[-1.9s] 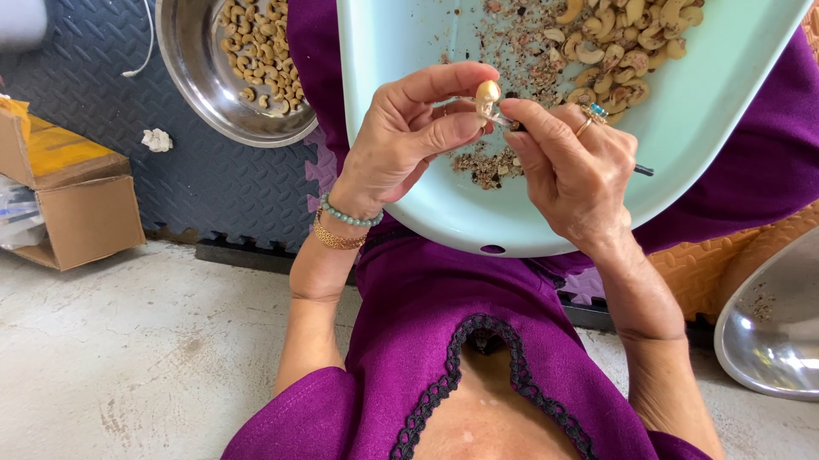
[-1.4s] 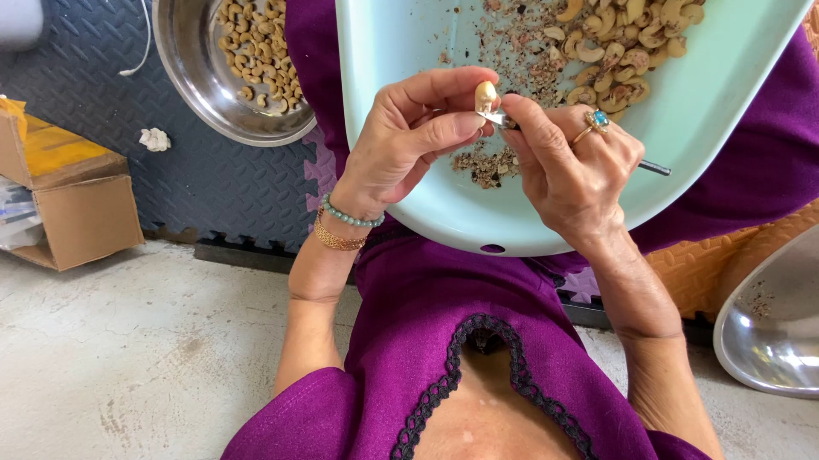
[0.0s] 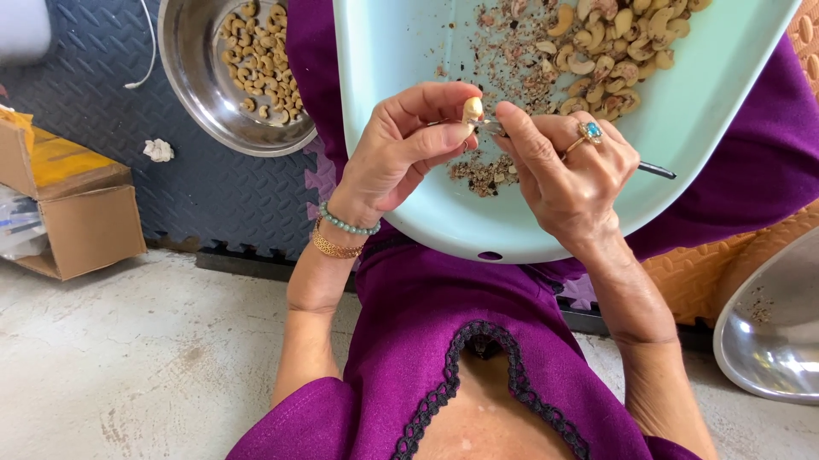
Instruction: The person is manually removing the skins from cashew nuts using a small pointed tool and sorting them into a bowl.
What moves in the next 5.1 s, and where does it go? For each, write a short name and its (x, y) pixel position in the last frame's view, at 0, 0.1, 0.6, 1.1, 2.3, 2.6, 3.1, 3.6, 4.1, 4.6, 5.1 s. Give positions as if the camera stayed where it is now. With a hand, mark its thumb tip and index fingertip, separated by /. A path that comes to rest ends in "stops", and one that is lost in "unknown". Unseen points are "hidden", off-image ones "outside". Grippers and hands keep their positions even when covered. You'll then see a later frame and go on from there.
small black-handled knife: (496, 129) (498, 129) (500, 132) (496, 135) (510, 131) (512, 132) (496, 118) (491, 120) (546, 82) (608, 81) (616, 76)
cashew nut: (472, 111) (473, 112) (471, 113) (473, 116) (474, 115) (468, 113) (470, 99) (471, 101) (432, 132) (221, 104) (203, 93)
left hand: (459, 136)/(470, 92) (460, 138)/(471, 94) (459, 139)/(467, 96) (462, 148)/(466, 97) (471, 150)/(473, 95) (467, 149)/(465, 93) (465, 124)/(458, 97) (463, 126)/(455, 103) (420, 158)/(409, 121) (226, 117)/(220, 101) (216, 111)/(195, 90)
right hand: (501, 118)/(500, 106) (499, 122)/(502, 107) (499, 130)/(504, 110) (493, 135)/(493, 115) (498, 136)/(504, 118) (499, 136)/(506, 117) (501, 113)/(502, 98) (499, 114)/(496, 103) (547, 85)/(550, 64) (586, 66)/(596, 44) (603, 75)/(608, 46)

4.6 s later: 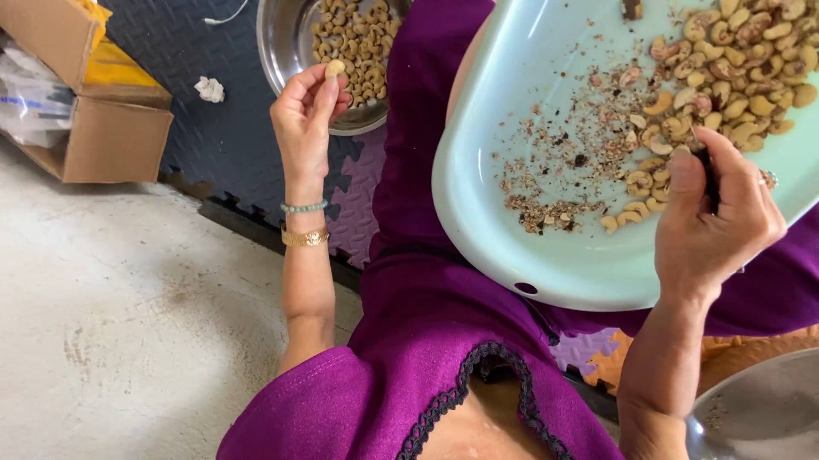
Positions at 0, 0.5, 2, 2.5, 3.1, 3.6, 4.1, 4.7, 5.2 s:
small black-handled knife: (705, 169) (715, 166) (763, 184) (748, 174) (650, 134) (628, 149) (610, 155) (603, 154) (598, 156)
cashew nut: hidden hidden hidden hidden (632, 93) (601, 120) (581, 117) stops
left hand: (335, 82)/(333, 66) (334, 74)/(322, 49) outside outside (617, 121)/(659, 76) (579, 153)/(613, 100) (570, 161)/(592, 103) (576, 162)/(585, 108) (578, 156)/(579, 104)
right hand: (687, 149)/(705, 134) (701, 162)/(717, 139) (752, 186)/(766, 158) (739, 179)/(752, 154) (634, 139)/(649, 108) (616, 158)/(623, 129) (605, 161)/(609, 134) (602, 154)/(617, 133) (588, 161)/(598, 139)

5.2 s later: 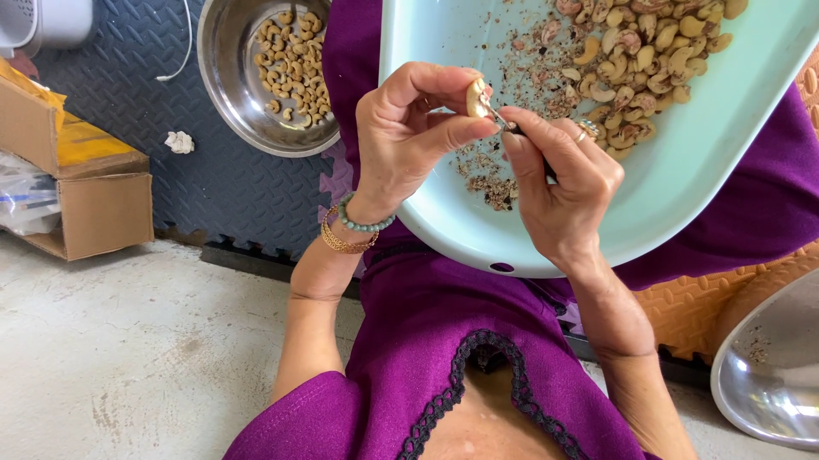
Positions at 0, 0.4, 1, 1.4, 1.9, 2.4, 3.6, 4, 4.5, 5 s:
small black-handled knife: (514, 128) (536, 120) (519, 131) (524, 127) (522, 125) (512, 134) (498, 133) (537, 115) (504, 142) (500, 138)
cashew nut: (476, 98) (474, 111) (475, 121) (475, 112) (474, 117) (455, 116) (465, 124) (464, 132) (462, 113) (465, 113)
left hand: (487, 135)/(471, 85) (468, 140)/(476, 88) (478, 156)/(479, 100) (479, 145)/(482, 92) (469, 146)/(476, 93) (452, 147)/(458, 96) (466, 154)/(468, 105) (463, 156)/(472, 123) (449, 134)/(458, 109) (453, 137)/(458, 111)
right hand: (506, 135)/(509, 112) (524, 127)/(525, 103) (512, 139)/(506, 118) (521, 138)/(516, 115) (522, 134)/(517, 112) (507, 136)/(510, 113) (497, 131)/(507, 117) (530, 111)/(542, 98) (500, 141)/(506, 122) (498, 137)/(505, 121)

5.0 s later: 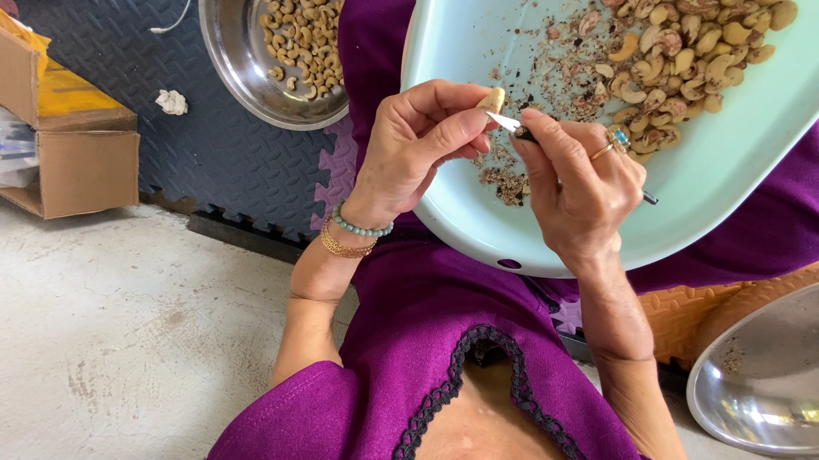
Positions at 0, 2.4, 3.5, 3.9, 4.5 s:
small black-handled knife: (523, 132) (691, 147) (547, 126) (548, 130) (548, 141)
cashew nut: hidden hidden (526, 90) (525, 99) (522, 114)
left hand: (477, 126)/(485, 98) outside (517, 125)/(549, 65) (515, 123)/(549, 83) (509, 139)/(545, 102)
right hand: (520, 130)/(531, 114) (722, 126)/(712, 107) (537, 136)/(540, 109) (542, 134)/(546, 113) (542, 149)/(545, 126)

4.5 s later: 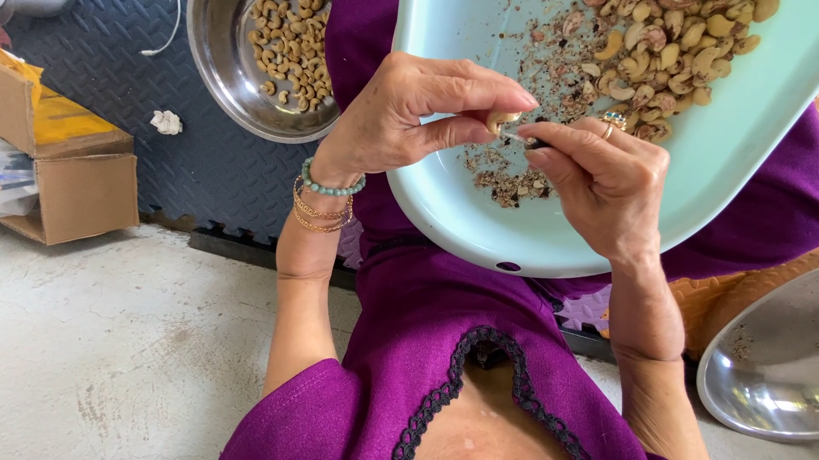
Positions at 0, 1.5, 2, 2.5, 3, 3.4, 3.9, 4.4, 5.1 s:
small black-handled knife: (532, 143) (567, 128) (514, 141) (512, 139) (519, 137) (515, 139) (516, 135) (517, 139) (640, 140)
cashew nut: (502, 119) (389, 85) (439, 100) (471, 119) (478, 112) (484, 116) (483, 111) (484, 114) (303, 71)
left hand: (492, 144)/(522, 107) (402, 107)/(389, 67) (421, 105)/(453, 71) (452, 136)/(478, 87) (480, 145)/(488, 94) (483, 144)/(496, 98) (480, 147)/(485, 95) (480, 147)/(488, 101) (324, 97)/(294, 58)
right hand: (528, 151)/(528, 129) (558, 130)/(564, 112) (506, 145)/(514, 124) (506, 142)/(512, 121) (517, 143)/(521, 122) (514, 142)/(519, 124) (514, 130)/(521, 117) (512, 142)/(521, 125) (632, 140)/(637, 117)

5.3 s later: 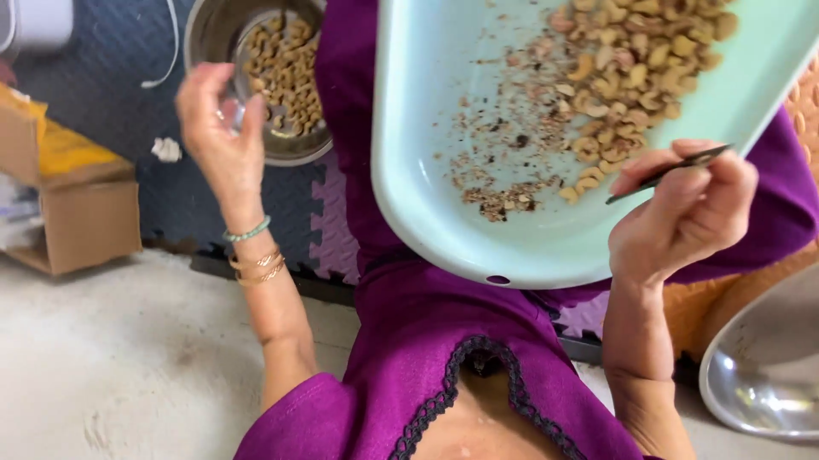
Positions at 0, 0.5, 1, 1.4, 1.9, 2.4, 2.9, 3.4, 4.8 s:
small black-handled knife: (668, 174) (711, 180) (703, 179) (649, 128) (583, 126) (572, 136) (571, 136) (565, 139) (553, 145)
cashew nut: hidden hidden hidden (588, 15) (560, 90) (551, 96) (547, 96) (544, 104) (532, 118)
left hand: (262, 101)/(233, 69) (576, 8)/(585, 6) (606, 24)/(616, 6) (562, 27)/(589, 3) (535, 109)/(567, 64) (535, 130)/(560, 75) (535, 130)/(558, 75) (532, 138)/(557, 86) (524, 152)/(547, 102)
right hand: (698, 164)/(686, 150) (749, 172)/(731, 160) (733, 171)/(714, 162) (636, 132)/(642, 118) (568, 132)/(581, 110) (561, 141)/(574, 120) (564, 134)/(576, 119) (557, 139)/(568, 124) (548, 144)/(559, 129)

